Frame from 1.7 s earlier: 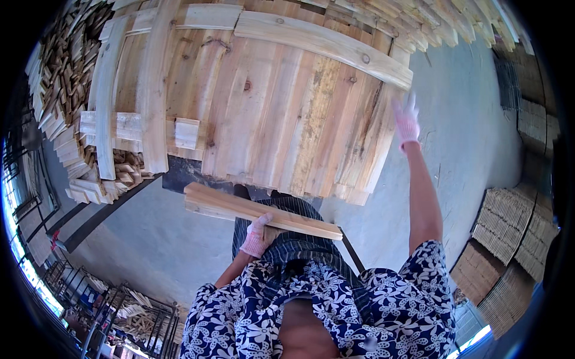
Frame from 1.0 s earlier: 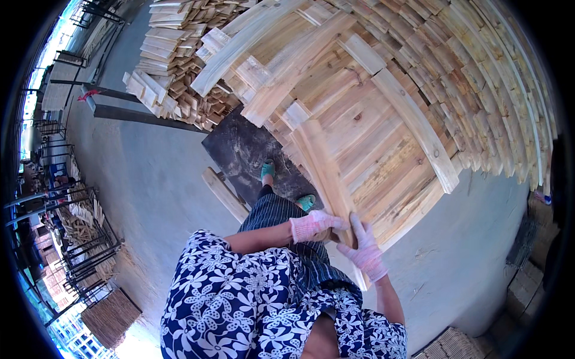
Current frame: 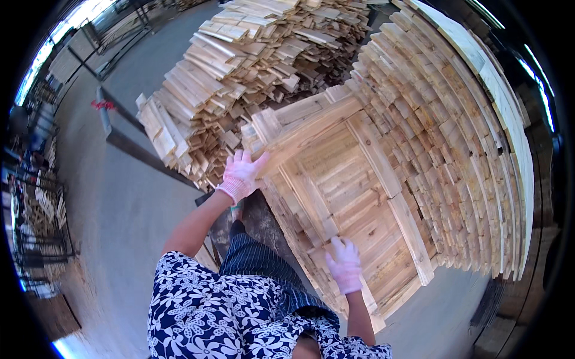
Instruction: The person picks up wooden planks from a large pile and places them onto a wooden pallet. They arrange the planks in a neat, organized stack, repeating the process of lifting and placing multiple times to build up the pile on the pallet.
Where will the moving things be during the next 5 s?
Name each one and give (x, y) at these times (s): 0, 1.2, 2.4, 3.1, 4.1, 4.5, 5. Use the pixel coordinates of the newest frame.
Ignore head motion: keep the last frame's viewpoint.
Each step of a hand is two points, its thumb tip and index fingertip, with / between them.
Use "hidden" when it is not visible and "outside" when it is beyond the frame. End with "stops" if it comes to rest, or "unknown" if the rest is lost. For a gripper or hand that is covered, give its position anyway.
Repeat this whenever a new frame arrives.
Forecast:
long pinkish wooden plank: (307, 133) (314, 111) hidden hidden hidden (300, 108) (300, 108)
small bundle of wooden planks: hidden hidden (238, 32) (209, 72) (277, 85) (348, 170) (350, 202)
left hand: (262, 184)/(267, 156) (260, 150)/(267, 129) (247, 40)/(241, 51) (192, 83)/(199, 91) (227, 108)/(247, 103) (314, 177)/(312, 160) (304, 198)/(303, 170)
right hand: (323, 258)/(335, 238) (308, 115)/(334, 120) (276, 27)/(297, 36) (227, 78)/(229, 85) (292, 104)/(283, 107) (360, 186)/(354, 184) (379, 256)/(377, 256)

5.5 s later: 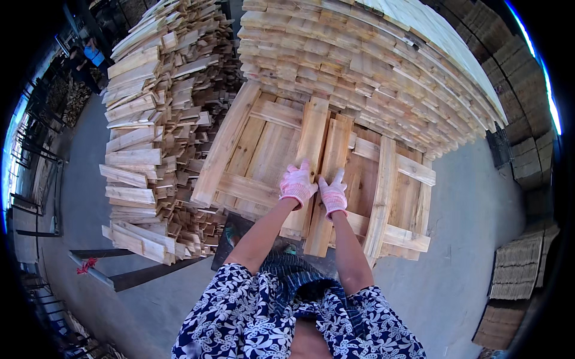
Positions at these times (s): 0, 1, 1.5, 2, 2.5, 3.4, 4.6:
small bundle of wooden planks: (322, 171) (259, 164) (263, 158) (263, 158) (263, 158) (263, 158) hidden
left hand: (316, 186)/(302, 161) (221, 144)/(219, 145) (225, 123)/(225, 119) (228, 120)/(226, 119) (219, 129)/(212, 117) (216, 158)/(208, 155) (139, 76)/(132, 74)
right hand: (319, 180)/(343, 169) (274, 163)/(303, 151) (366, 193)/(387, 180) (327, 182)/(348, 171) (350, 179)/(366, 167) (313, 138)/(323, 122) (178, 12)/(179, 20)

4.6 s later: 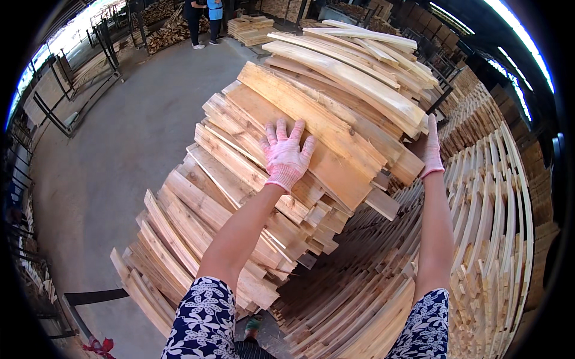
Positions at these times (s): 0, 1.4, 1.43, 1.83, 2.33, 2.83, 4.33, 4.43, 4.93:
large bundle of wooden planks: (323, 135) (276, 180) (271, 179) (261, 215) (255, 245) (261, 294) outside outside outside
left hand: (313, 141)/(300, 121) (251, 194)/(231, 177) (240, 193)/(219, 179) (225, 238)/(202, 220) (215, 265)/(203, 250) (217, 297)/(226, 284) outside outside outside
right hand: (433, 115)/(412, 114) (333, 228)/(315, 222) (331, 227)/(310, 222) (294, 282)/(281, 267) (279, 295)/(272, 284) (287, 338)/(283, 319) outside outside outside

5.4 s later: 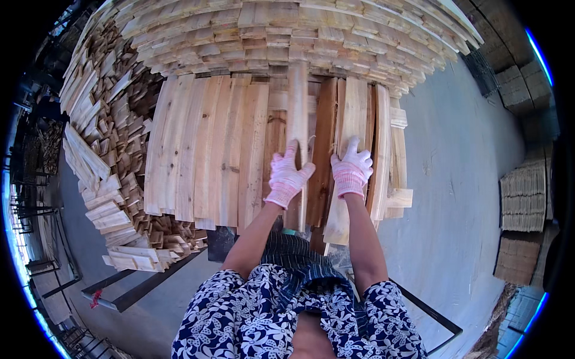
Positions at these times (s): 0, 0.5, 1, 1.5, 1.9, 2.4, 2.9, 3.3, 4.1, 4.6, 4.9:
large bundle of wooden planks: (352, 160) (340, 160) (348, 156) (348, 156) (348, 156) (348, 156) (348, 156) (361, 160) (341, 137) stops
pale streaked wooden plank: hidden hidden hidden hidden hidden hidden hidden hidden (247, 151) (213, 89) (213, 93)
reddish-brown wooden plank: (296, 148) (290, 159) (226, 149) (205, 153) (208, 152) (210, 150) (206, 153) (208, 154) (224, 238) (226, 222) (219, 230)
left hand: (311, 168)/(291, 141) (297, 170)/(282, 143) (229, 177)/(214, 153) (207, 177)/(194, 155) (208, 176)/(195, 154) (210, 175)/(198, 153) (212, 173)/(195, 152) (214, 159)/(194, 138) (229, 236)/(234, 228) (240, 218)/(247, 211) (230, 228)/(238, 223)
right hand: (336, 155)/(359, 139) (335, 157)/(357, 135) (268, 151)/(282, 138) (280, 173)/(297, 148) (290, 157)/(317, 141) (300, 149)/(328, 135) (298, 157)/(320, 139) (347, 168)/(371, 148) (259, 168)/(255, 139) (223, 101)/(217, 77) (224, 104)/(218, 82)

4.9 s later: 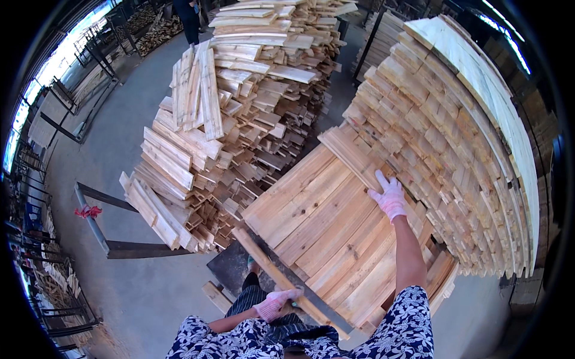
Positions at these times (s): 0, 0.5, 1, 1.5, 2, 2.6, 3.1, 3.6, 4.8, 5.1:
large bundle of wooden planks: (438, 278) (438, 278) (438, 278) (438, 278) (421, 306) (425, 306) (418, 307) (411, 295) (408, 282) hidden
pale streaked wooden plank: (368, 175) (379, 183) stops
reddish-brown wooden plank: (286, 285) (285, 267) (309, 239) (308, 246) (312, 252) stops
left hand: (297, 292)/(300, 289) (295, 274)/(300, 269) (299, 273)/(311, 246) (283, 245)/(308, 224) (347, 313)/(365, 298) (338, 323)/(363, 308) (353, 322)/(367, 303) (356, 326)/(370, 308) (373, 336)/(389, 322) (289, 226)/(288, 210)
right hand: (369, 193)/(379, 171) (323, 250)/(326, 228) (320, 276)/(326, 254) (356, 276)/(377, 256) (392, 295)/(417, 298) (407, 288)/(427, 284) (418, 305)/(430, 306) (404, 284)/(422, 290) (414, 295)/(421, 294) (418, 277)/(428, 273)

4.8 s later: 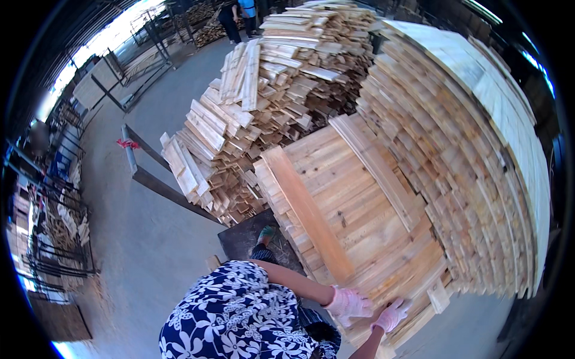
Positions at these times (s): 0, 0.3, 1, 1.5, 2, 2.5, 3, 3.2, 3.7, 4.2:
bundle of knotty wooden planks: (241, 74) (241, 74) (240, 70) (245, 70) (249, 75) (240, 75) (229, 97) (235, 99) (223, 99) (215, 102)
left hand: (347, 322)/(368, 314) (291, 177)/(294, 167) (235, 90)/(224, 97) (248, 88)/(243, 89) (249, 81)/(248, 93) (238, 89)/(244, 95) (223, 115)/(219, 126) (224, 112)/(223, 122) (219, 112)/(210, 121) (208, 132)/(215, 140)
right hand: (402, 297)/(412, 301) (410, 276)/(421, 276) (250, 111)/(262, 96) (299, 65)/(311, 58) (283, 75)/(300, 74) (264, 92)/(282, 89) (285, 97)/(294, 97) (280, 113)/(282, 126) (247, 126)/(258, 132) (243, 121)/(247, 131)

